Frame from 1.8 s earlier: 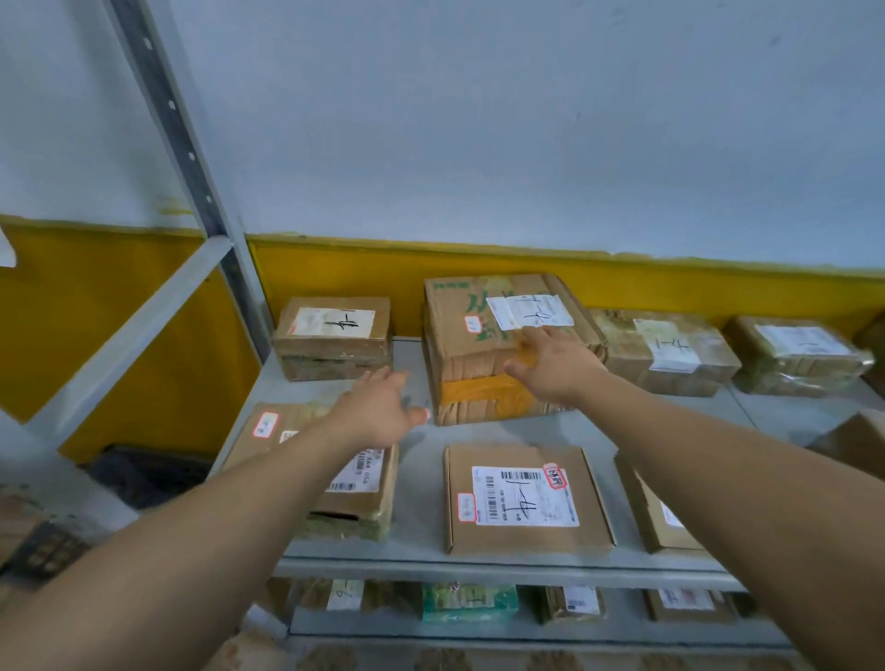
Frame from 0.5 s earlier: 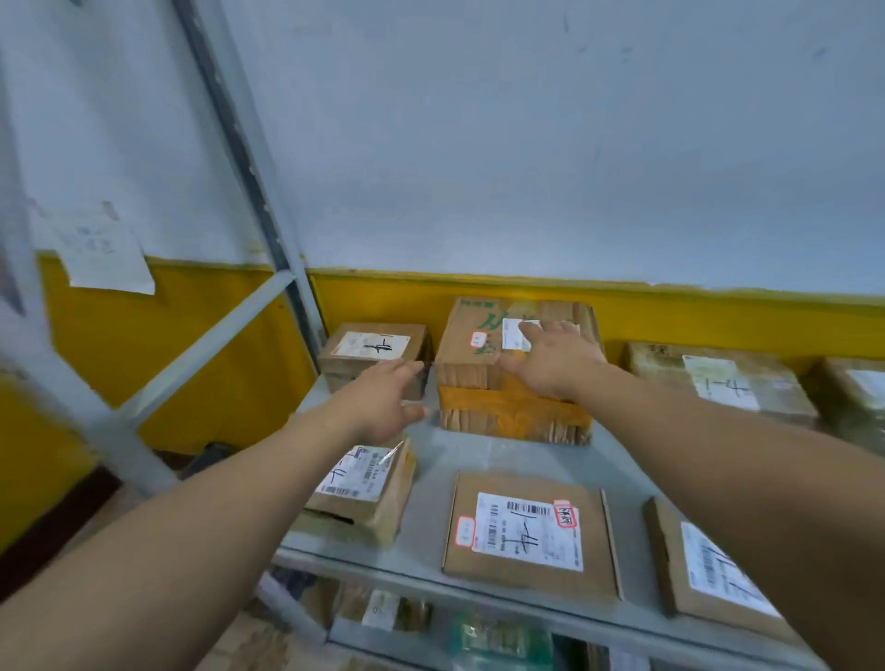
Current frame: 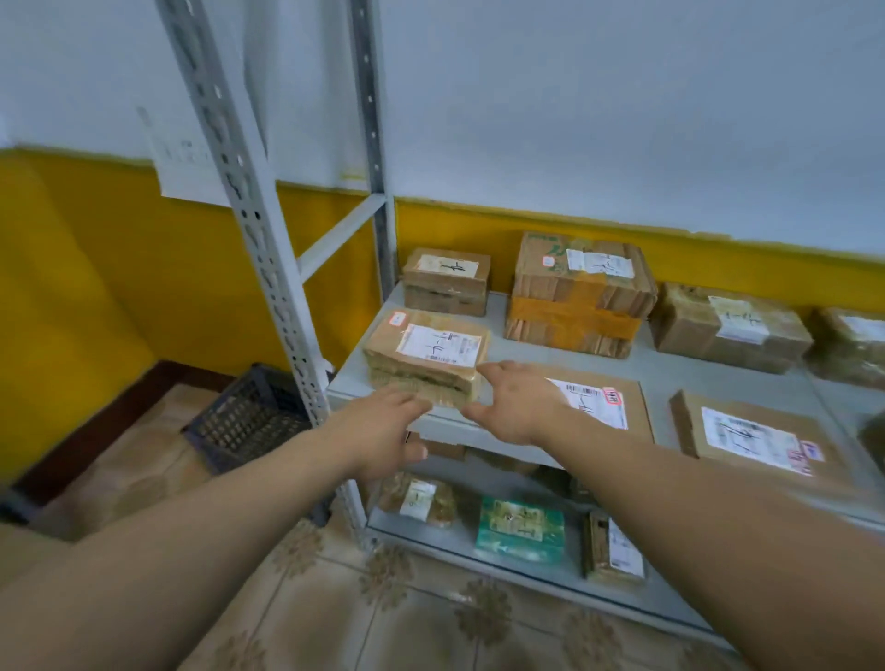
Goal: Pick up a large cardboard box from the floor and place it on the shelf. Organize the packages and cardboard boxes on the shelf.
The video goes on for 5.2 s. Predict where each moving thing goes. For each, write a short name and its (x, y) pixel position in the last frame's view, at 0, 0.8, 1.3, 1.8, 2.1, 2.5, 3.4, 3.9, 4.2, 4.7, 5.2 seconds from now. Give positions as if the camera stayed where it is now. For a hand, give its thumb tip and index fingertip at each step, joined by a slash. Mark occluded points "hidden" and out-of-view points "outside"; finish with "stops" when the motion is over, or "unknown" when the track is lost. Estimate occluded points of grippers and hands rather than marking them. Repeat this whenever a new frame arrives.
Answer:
left hand: (431, 445)/(433, 393) (413, 536)/(403, 502) (411, 520)/(403, 499) (438, 502)/(422, 478) (446, 507)/(427, 478) (448, 508)/(430, 482) (523, 531)/(520, 502) (541, 530)/(533, 500) (547, 527)/(536, 499) stops
right hand: (458, 401)/(478, 361) (477, 522)/(487, 497) (457, 514)/(468, 501) (471, 511)/(480, 489) (477, 504)/(489, 498) (477, 502)/(485, 496) (573, 537)/(593, 526) (583, 547)/(610, 525) (587, 555)/(614, 535) (583, 487)/(605, 469) (566, 475)/(584, 459)

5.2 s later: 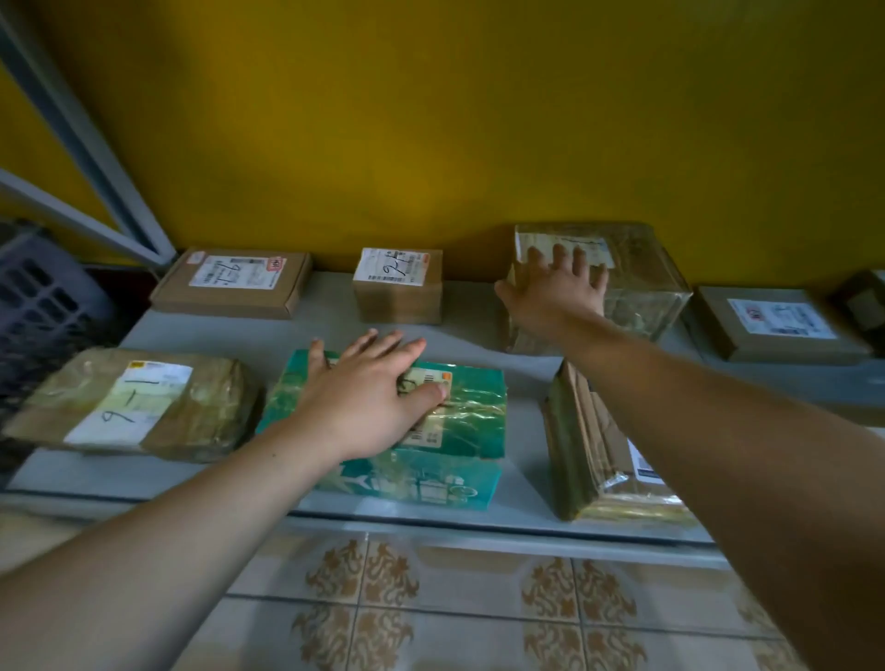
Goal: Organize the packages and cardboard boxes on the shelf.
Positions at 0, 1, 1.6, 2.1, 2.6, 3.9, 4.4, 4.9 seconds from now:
left hand: (454, 376)/(430, 330) (231, 371)/(203, 337) (229, 372)/(204, 337) (232, 372)/(204, 336) (231, 372)/(206, 340) outside outside outside
right hand: (496, 274)/(534, 241) (345, 290)/(337, 240) (264, 318)/(265, 271) (375, 287)/(373, 236) (357, 273)/(387, 210) outside outside outside

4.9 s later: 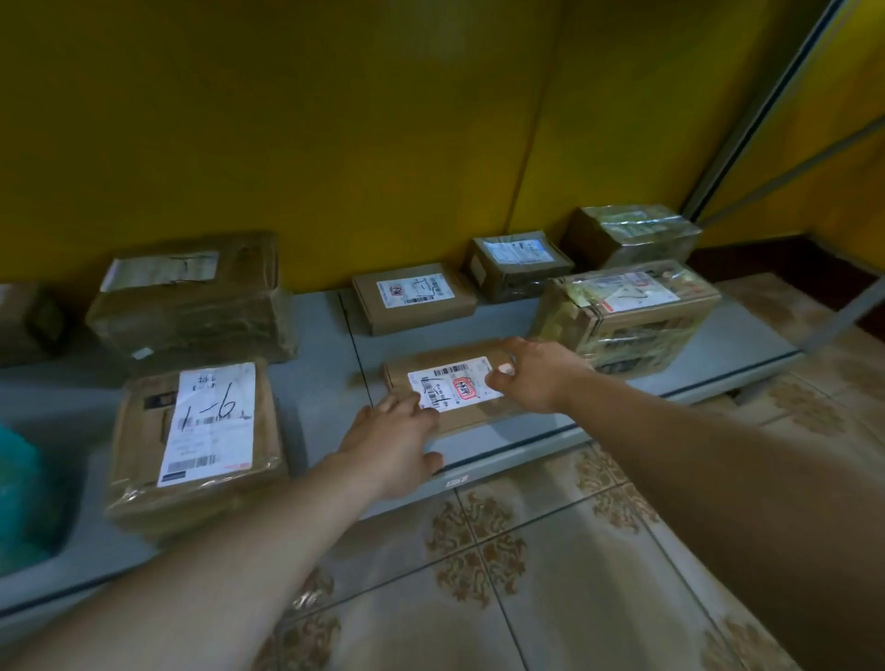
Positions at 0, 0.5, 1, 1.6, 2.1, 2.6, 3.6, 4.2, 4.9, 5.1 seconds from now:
taped printed cardboard box marked 1-7: (626, 320) (626, 320) (626, 320) (651, 333) (656, 332) (652, 324) stops
left hand: (444, 450)/(438, 406) (441, 442)/(428, 397) (497, 375)/(466, 337) (639, 334)/(605, 281) (531, 360)/(502, 320) (471, 394)/(437, 354) (467, 397)/(433, 356) (514, 331)/(485, 288) (539, 304)/(512, 269) (540, 295)/(515, 262)
right hand: (487, 372)/(503, 344) (486, 403)/(489, 369) (594, 292)/(599, 265) (668, 296)/(676, 277) (634, 280)/(644, 265) (474, 314)/(485, 286) (452, 300)/(459, 273) (575, 263)/(585, 241) (615, 237)/(619, 223) (621, 233)/(624, 220)

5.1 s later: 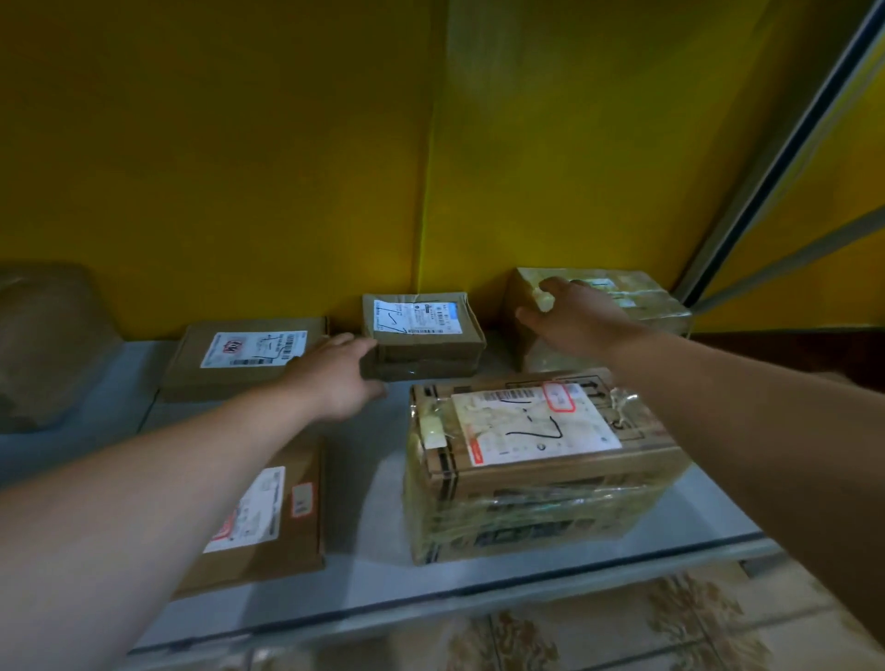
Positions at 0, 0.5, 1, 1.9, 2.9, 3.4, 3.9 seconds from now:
taped printed cardboard box marked 1-7: (539, 463) (539, 463) (539, 463) (539, 463) (603, 465) (654, 442) (659, 445)
left hand: (391, 382)/(376, 331) (418, 368)/(400, 314) (424, 353)/(411, 313) (441, 322)/(418, 309) (594, 477)/(568, 375) (665, 437)/(628, 354) (660, 438)/(624, 364)
right hand: (521, 305)/(543, 287) (529, 336)/(545, 288) (545, 331)/(560, 288) (564, 301)/(575, 292) (625, 384)/(649, 358) (684, 356)/(706, 351) (689, 367)/(712, 344)

